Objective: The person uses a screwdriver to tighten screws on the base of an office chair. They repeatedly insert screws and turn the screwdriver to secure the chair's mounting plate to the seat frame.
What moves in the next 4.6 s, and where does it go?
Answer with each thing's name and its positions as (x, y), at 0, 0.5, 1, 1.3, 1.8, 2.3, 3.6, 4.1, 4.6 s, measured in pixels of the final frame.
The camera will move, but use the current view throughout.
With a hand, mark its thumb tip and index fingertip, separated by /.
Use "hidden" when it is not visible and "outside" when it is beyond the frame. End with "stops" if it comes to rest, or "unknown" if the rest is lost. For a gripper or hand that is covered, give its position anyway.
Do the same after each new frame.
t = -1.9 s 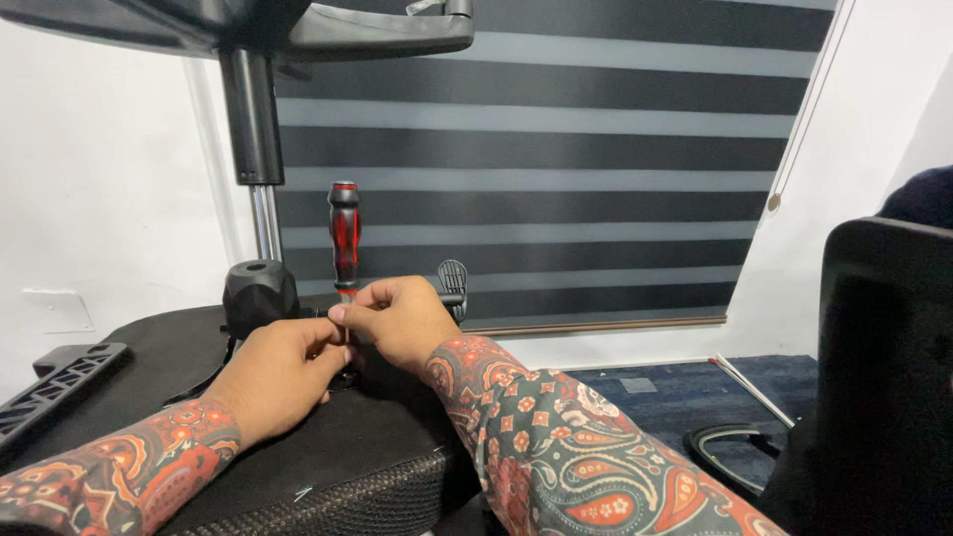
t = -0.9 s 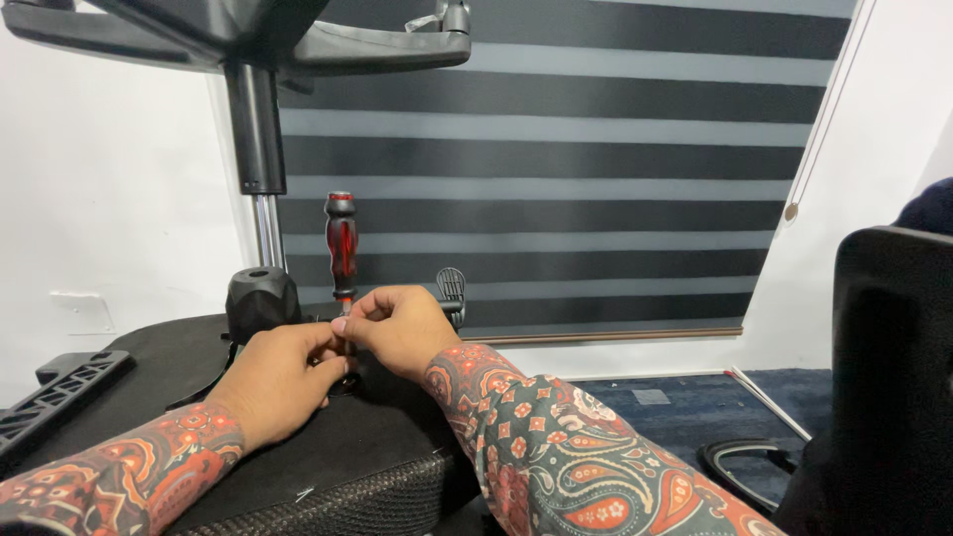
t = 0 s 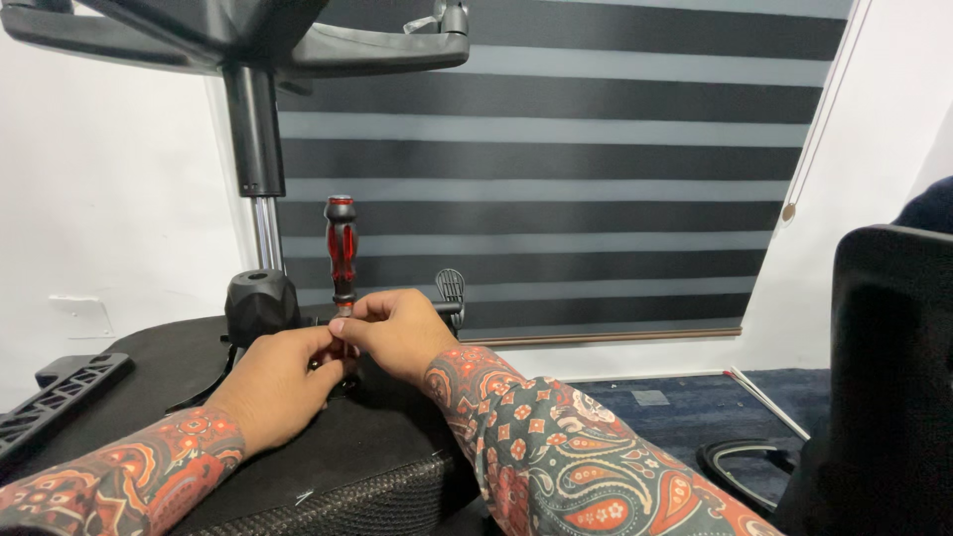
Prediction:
right hand: (335, 325)/(343, 336) (333, 323)/(344, 331) (333, 328)/(356, 336) (335, 330)/(350, 336) (331, 328)/(348, 339) (335, 328)/(345, 331) (320, 259)/(328, 193) (319, 279)/(343, 197) (334, 283)/(342, 195)

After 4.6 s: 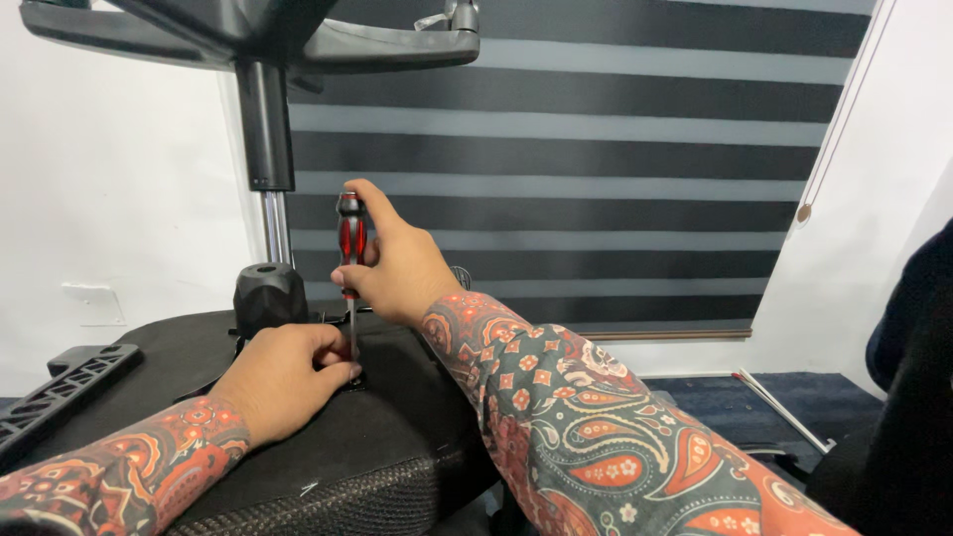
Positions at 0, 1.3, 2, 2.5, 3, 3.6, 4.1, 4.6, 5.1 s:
left hand: (358, 368)/(350, 362) (358, 368)/(344, 355) (356, 372)/(348, 359) (354, 353)/(352, 330) (354, 354)/(348, 319) (349, 374)/(346, 359) (345, 338)/(338, 328) (351, 351)/(351, 337) (353, 356)/(352, 344)
right hand: (342, 279)/(351, 192) (331, 286)/(332, 181) (334, 284)/(346, 178) (333, 287)/(351, 185) (340, 284)/(348, 184) (339, 285)/(347, 183) (328, 285)/(321, 181) (334, 281)/(354, 183) (335, 263)/(347, 189)

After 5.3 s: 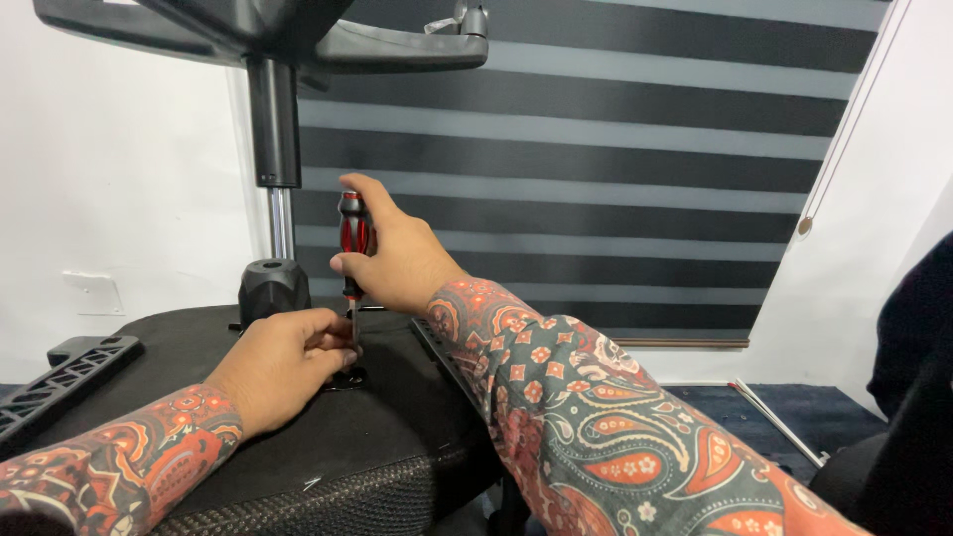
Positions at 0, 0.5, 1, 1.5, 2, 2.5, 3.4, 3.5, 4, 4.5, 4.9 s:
red and black screwdriver: (353, 262) (364, 262) (366, 265) (363, 264) (371, 275) (364, 271) (350, 271) (350, 269) (360, 269) (352, 275) (360, 278)
left hand: (355, 353)/(355, 343) (349, 356)/(358, 340) (359, 356)/(362, 336) (356, 371)/(358, 344) (358, 370)/(361, 354) (361, 372)/(361, 353) (356, 348)/(344, 345) (356, 350)/(343, 347) (344, 336)/(352, 327) (360, 355)/(352, 348) (361, 355)/(351, 351)
right hand: (338, 266)/(349, 181) (349, 258)/(357, 194) (358, 189)/(348, 199) (347, 200)/(350, 206) (366, 198)/(364, 212) (352, 197)/(352, 215) (316, 184)/(311, 217) (325, 172)/(307, 224) (350, 176)/(344, 228) (330, 194)/(329, 228) (345, 194)/(345, 228)

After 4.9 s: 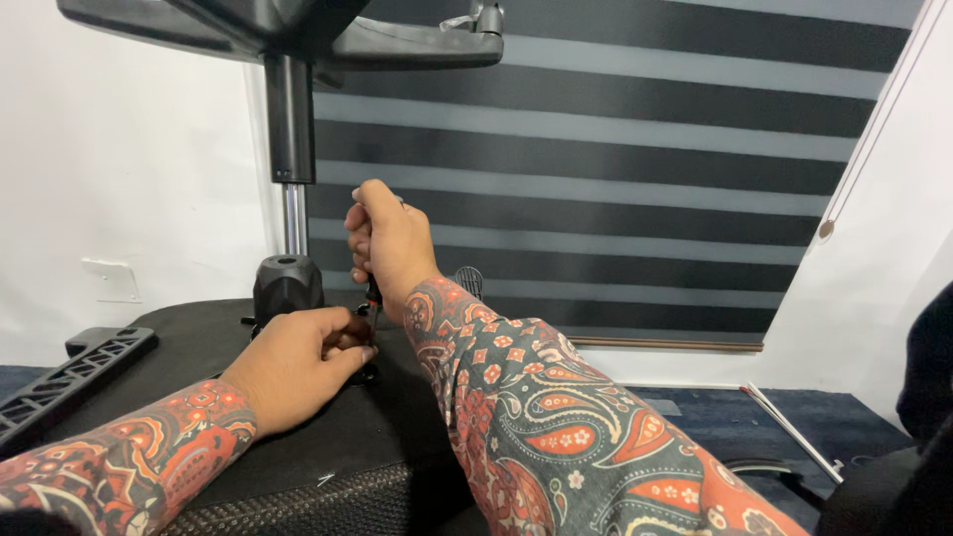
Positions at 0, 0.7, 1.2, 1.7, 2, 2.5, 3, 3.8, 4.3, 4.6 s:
left hand: (373, 352)/(364, 348) (366, 357)/(368, 345) (371, 362)/(369, 350) (369, 366)/(372, 346) (368, 366)/(373, 346) (371, 346)/(368, 330) (363, 342)/(369, 329) (367, 350)/(368, 341) (359, 355)/(372, 338) (351, 365)/(373, 349)
right hand: (360, 190)/(359, 225) (381, 172)/(356, 225) (352, 179)/(337, 231) (340, 179)/(328, 234) (342, 178)/(330, 232) (360, 176)/(342, 227) (352, 166)/(328, 214) (366, 161)/(360, 200) (385, 170)/(366, 209) (366, 186)/(362, 210)

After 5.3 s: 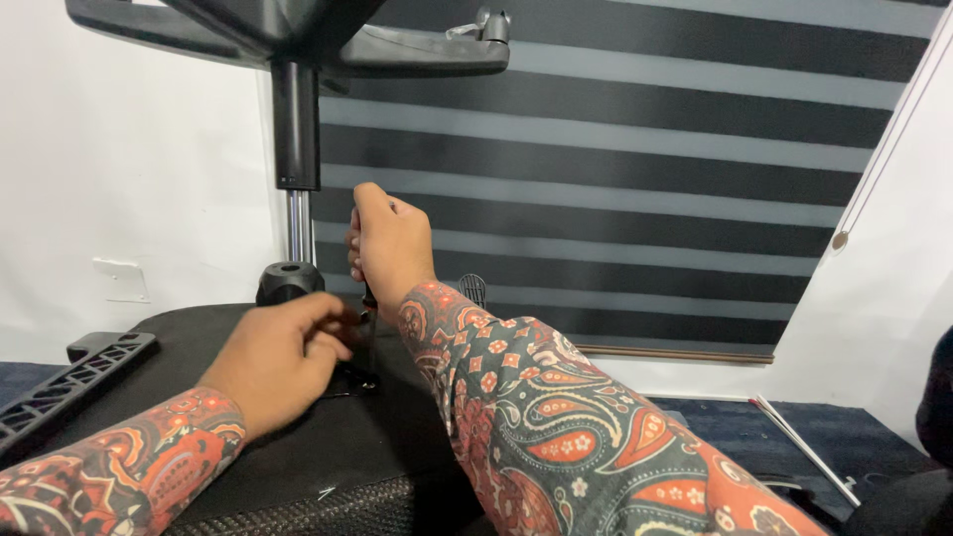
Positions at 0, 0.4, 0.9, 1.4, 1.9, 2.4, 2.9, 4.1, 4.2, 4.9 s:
red and black screwdriver: (371, 280) (388, 276) (390, 274) (371, 280) (375, 270) (392, 276) (390, 275) (372, 265) (376, 265) (368, 267)
black office chair with wheel base: (292, 293) (292, 293) (298, 302) (307, 310) (301, 303) (299, 296) stops
left hand: (324, 338)/(347, 322) (323, 320)/(269, 270) (321, 303)/(320, 312) (331, 311)/(329, 320) (325, 299)/(301, 308) (355, 341)/(350, 292) (381, 358)/(381, 348) (382, 344)/(371, 344) (384, 342)/(373, 341) (377, 346)/(378, 334)
right hand: (359, 194)/(359, 225) (388, 176)/(373, 236) (399, 185)/(384, 242) (363, 189)/(357, 247) (373, 179)/(366, 237) (389, 185)/(364, 196) (383, 202)/(372, 218) (353, 188)/(331, 194) (354, 184)/(320, 203) (353, 181)/(336, 213)

